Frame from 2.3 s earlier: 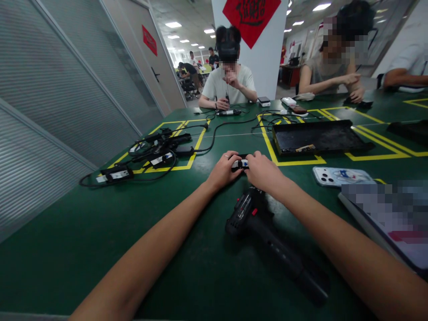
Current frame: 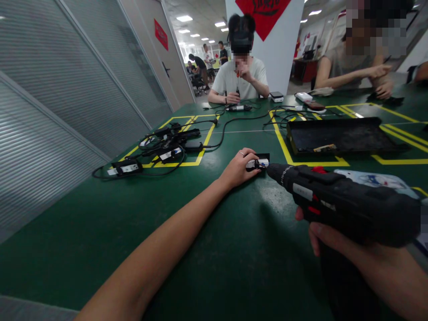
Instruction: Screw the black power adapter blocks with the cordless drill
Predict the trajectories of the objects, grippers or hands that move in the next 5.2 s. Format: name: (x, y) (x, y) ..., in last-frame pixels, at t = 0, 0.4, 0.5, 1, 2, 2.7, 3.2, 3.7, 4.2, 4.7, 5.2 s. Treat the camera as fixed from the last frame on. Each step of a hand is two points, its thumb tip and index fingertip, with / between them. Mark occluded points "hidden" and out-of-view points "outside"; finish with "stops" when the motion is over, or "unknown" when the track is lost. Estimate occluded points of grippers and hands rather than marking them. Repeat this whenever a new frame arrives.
black cordless drill: hidden hidden (337, 216) (327, 211) (318, 211) (321, 209) (325, 211) (325, 210) (322, 211) (328, 206) (317, 212)
left hand: (259, 170)/(260, 161) (259, 171)/(260, 161) (260, 172)/(261, 161) (258, 168)/(260, 153) (255, 167)/(253, 153) (255, 167)/(258, 156) (256, 163)/(258, 158) (256, 165)/(259, 159) (256, 166)/(258, 153) (253, 168)/(255, 153) (253, 167)/(254, 153)

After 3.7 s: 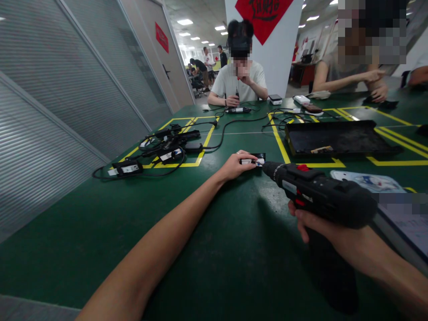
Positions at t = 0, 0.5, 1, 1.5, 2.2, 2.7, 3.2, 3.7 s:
right hand: (295, 209)/(309, 239) (290, 209)/(297, 231) (297, 205)/(293, 216) (287, 211)/(292, 228) (290, 205)/(285, 215) (289, 208)/(301, 237) (288, 211)/(302, 242) (292, 209)/(285, 215)

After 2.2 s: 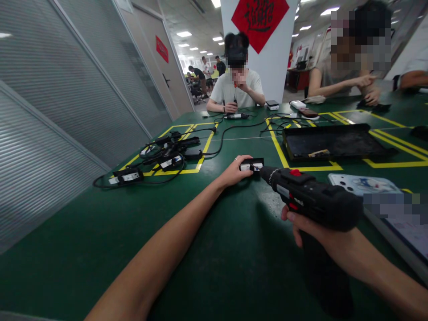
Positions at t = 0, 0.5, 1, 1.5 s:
right hand: (288, 210)/(284, 220) (288, 213)/(300, 241) (287, 216)/(301, 247) (291, 214)/(284, 220)

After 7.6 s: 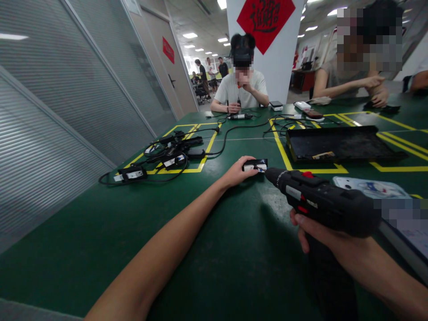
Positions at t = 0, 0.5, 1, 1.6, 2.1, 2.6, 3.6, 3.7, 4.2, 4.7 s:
right hand: (296, 215)/(296, 227) (295, 216)/(307, 249) (295, 213)/(291, 219) (295, 215)/(293, 206) (295, 215)/(292, 209) (296, 215)/(294, 213) (295, 213)/(295, 186) (294, 214)/(293, 188) (294, 214)/(293, 221) (292, 216)/(302, 248)

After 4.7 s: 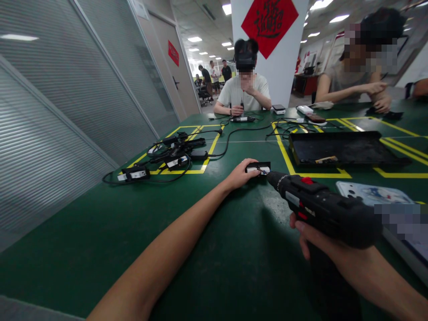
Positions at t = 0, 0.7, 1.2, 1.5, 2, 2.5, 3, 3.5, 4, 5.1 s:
right hand: (297, 220)/(307, 252) (298, 220)/(306, 250) (300, 221)/(310, 253) (298, 220)/(297, 229) (299, 221)/(314, 254) (299, 220)/(298, 241) (297, 220)/(309, 250) (299, 221)/(300, 239) (294, 224)/(293, 231) (297, 220)/(294, 227)

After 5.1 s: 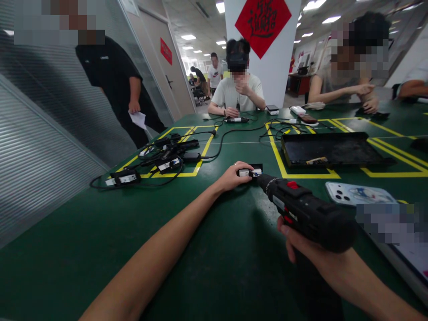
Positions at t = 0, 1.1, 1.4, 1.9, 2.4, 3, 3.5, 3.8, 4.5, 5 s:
black cordless drill: (308, 225) (309, 225) (309, 223) (310, 224) (307, 225) (309, 226) (309, 226) (321, 234) (317, 234) (315, 229)
right hand: (283, 225)/(282, 231) (285, 225)/(284, 234) (286, 224)/(287, 243) (285, 225)/(279, 227) (282, 225)/(278, 229) (281, 223)/(283, 225) (282, 222)/(281, 211) (287, 228)/(284, 224) (288, 230)/(287, 233) (287, 224)/(285, 221)

